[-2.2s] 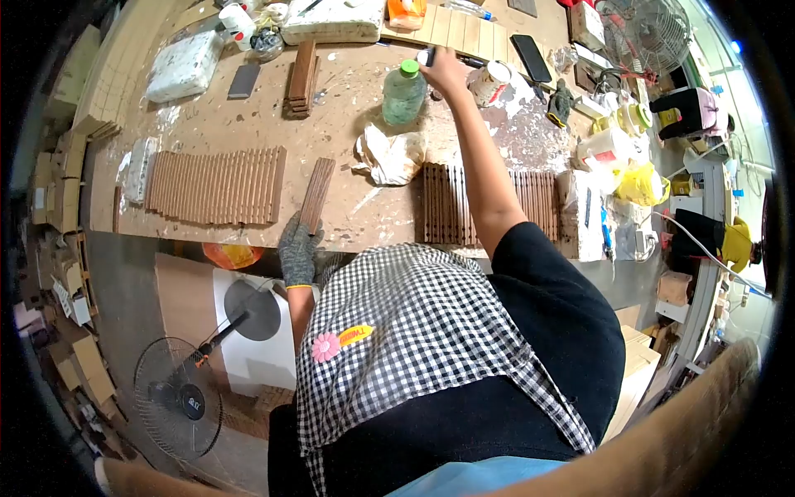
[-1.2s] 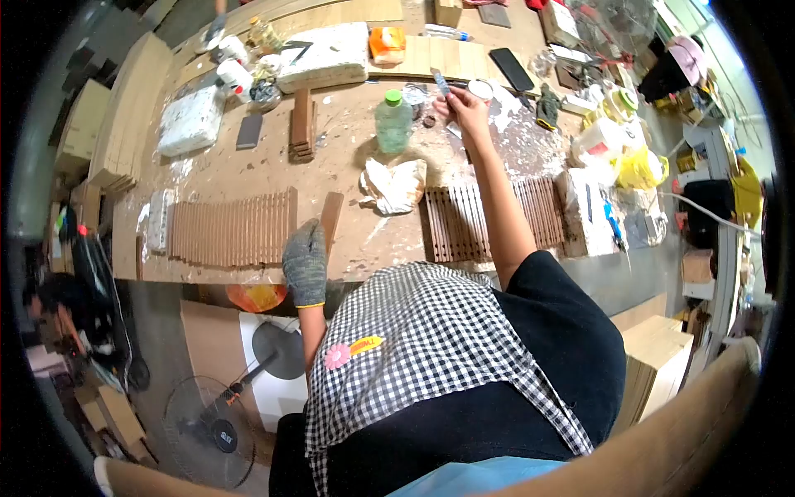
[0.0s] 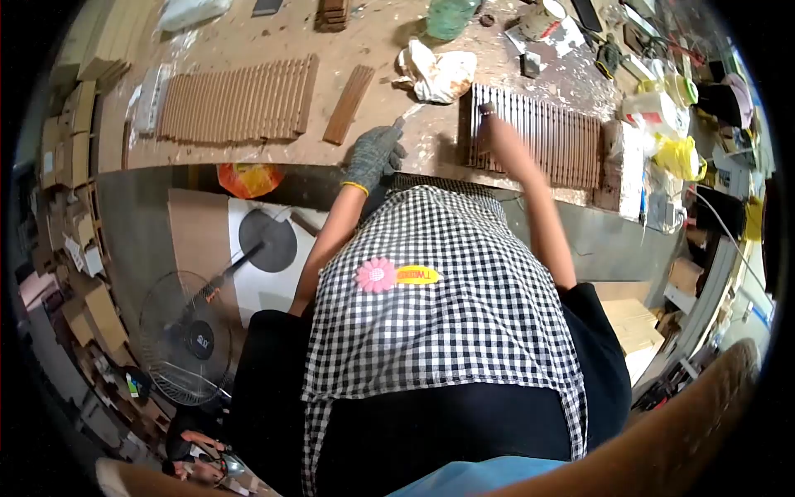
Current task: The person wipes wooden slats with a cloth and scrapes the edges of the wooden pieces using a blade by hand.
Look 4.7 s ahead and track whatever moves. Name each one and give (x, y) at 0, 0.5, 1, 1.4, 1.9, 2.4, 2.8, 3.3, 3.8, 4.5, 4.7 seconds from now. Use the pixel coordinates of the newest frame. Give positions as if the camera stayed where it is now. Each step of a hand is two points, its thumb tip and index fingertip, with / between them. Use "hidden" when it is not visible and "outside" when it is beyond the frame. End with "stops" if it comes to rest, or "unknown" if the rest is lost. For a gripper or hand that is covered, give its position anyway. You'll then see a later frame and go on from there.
thin metal blade: (407, 114) (395, 127) (397, 126) (397, 125) (398, 126) (400, 124) (401, 124) stops
small dark sanding piece: (486, 109) (406, 131) (406, 126) (406, 132) (407, 125) (408, 125) (407, 126) (407, 128) (410, 124) stops
left hand: (405, 131)/(402, 140) (388, 147)/(391, 136) (390, 143)/(391, 138) (385, 142)/(391, 137) (393, 137)/(391, 136) (385, 140)/(390, 134) (392, 141)/(393, 135) stops
right hand: (492, 121)/(490, 112) (424, 140)/(422, 134) (427, 135)/(426, 132) (425, 140)/(425, 138) (428, 138)/(426, 130) (422, 136)/(423, 133) (427, 138)/(424, 134) (425, 143)/(424, 138) stops

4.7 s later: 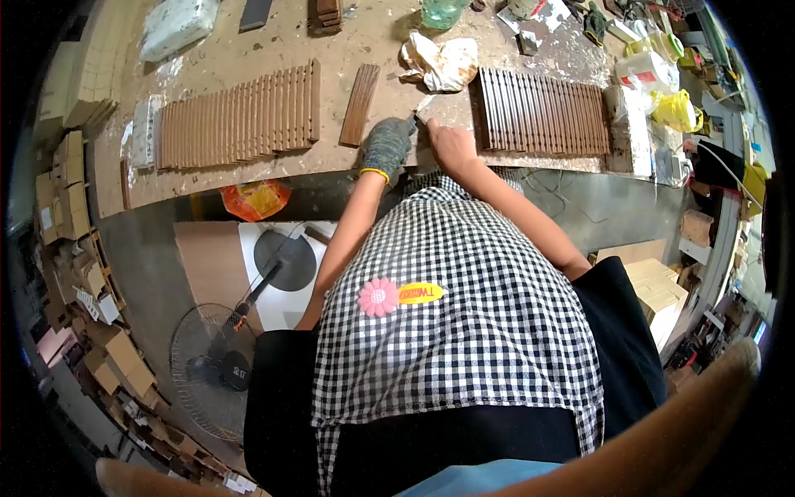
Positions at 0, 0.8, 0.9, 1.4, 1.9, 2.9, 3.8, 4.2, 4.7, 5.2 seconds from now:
thin metal blade: (412, 119) (412, 121) (412, 120) (410, 120) (397, 127) (407, 123) stops
small dark sanding piece: (421, 122) (419, 129) (418, 121) (422, 122) (407, 130) (415, 127) stops
left hand: (403, 137)/(407, 129) (409, 132)/(404, 132) (407, 135)/(406, 131) (405, 136)/(403, 132) (398, 138)/(385, 128) (395, 140)/(393, 129) (409, 131)/(400, 140) stops

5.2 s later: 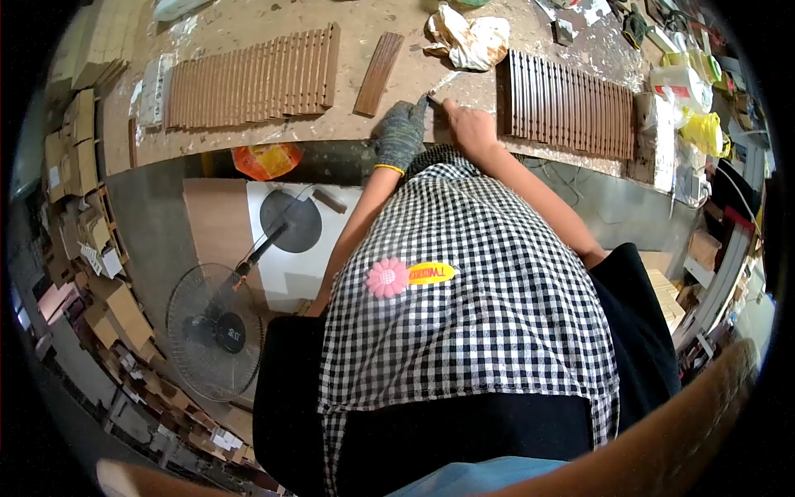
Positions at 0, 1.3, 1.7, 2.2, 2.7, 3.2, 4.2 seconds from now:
thin metal blade: (427, 96) (423, 104) (421, 106) (405, 115) (321, 149) (296, 168) (354, 123)
small dark sanding piece: (436, 102) (429, 107) (429, 111) (440, 90) (395, 152) (398, 155) (470, 125)
left hand: (426, 108)/(414, 116) (419, 111)/(412, 120) (418, 112)/(412, 120) (397, 137)/(401, 117) (321, 170)/(321, 161) (318, 176)/(311, 163) (351, 144)/(369, 143)
right hand: (456, 117)/(453, 112) (454, 123)/(449, 113) (453, 125)/(450, 118) (459, 109)/(457, 99) (413, 145)/(407, 138) (425, 137)/(418, 132) (455, 89)/(450, 99)

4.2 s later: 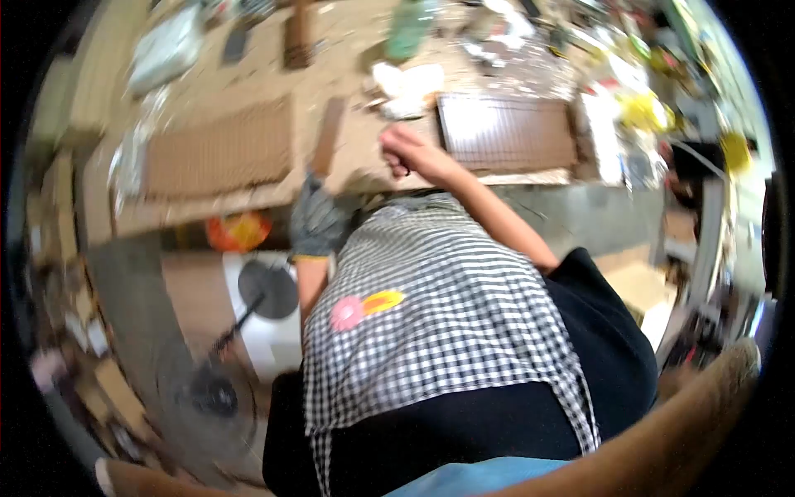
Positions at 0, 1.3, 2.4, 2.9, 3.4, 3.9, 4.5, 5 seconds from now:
thin metal blade: (309, 181) hidden (356, 143) (355, 145) (359, 146) (361, 145) (368, 144) (406, 121)
small cap of brown putty: hidden (423, 42) (345, 144) (346, 146) (350, 146) (349, 147) (352, 145) (390, 126)
left hand: (310, 200)/(324, 197) (391, 172)/(394, 172) (354, 152)/(355, 133) (348, 149)/(353, 135) (351, 149)/(358, 134) (352, 150)/(354, 131) (364, 156)/(364, 137) (378, 164)/(381, 144)
right hand: (386, 138)/(383, 147) (424, 42)/(440, 39) (379, 152)/(361, 135) (381, 157)/(364, 143) (378, 153)/(368, 143) (380, 150)/(375, 139) (379, 149)/(377, 142) (392, 130)/(396, 112)

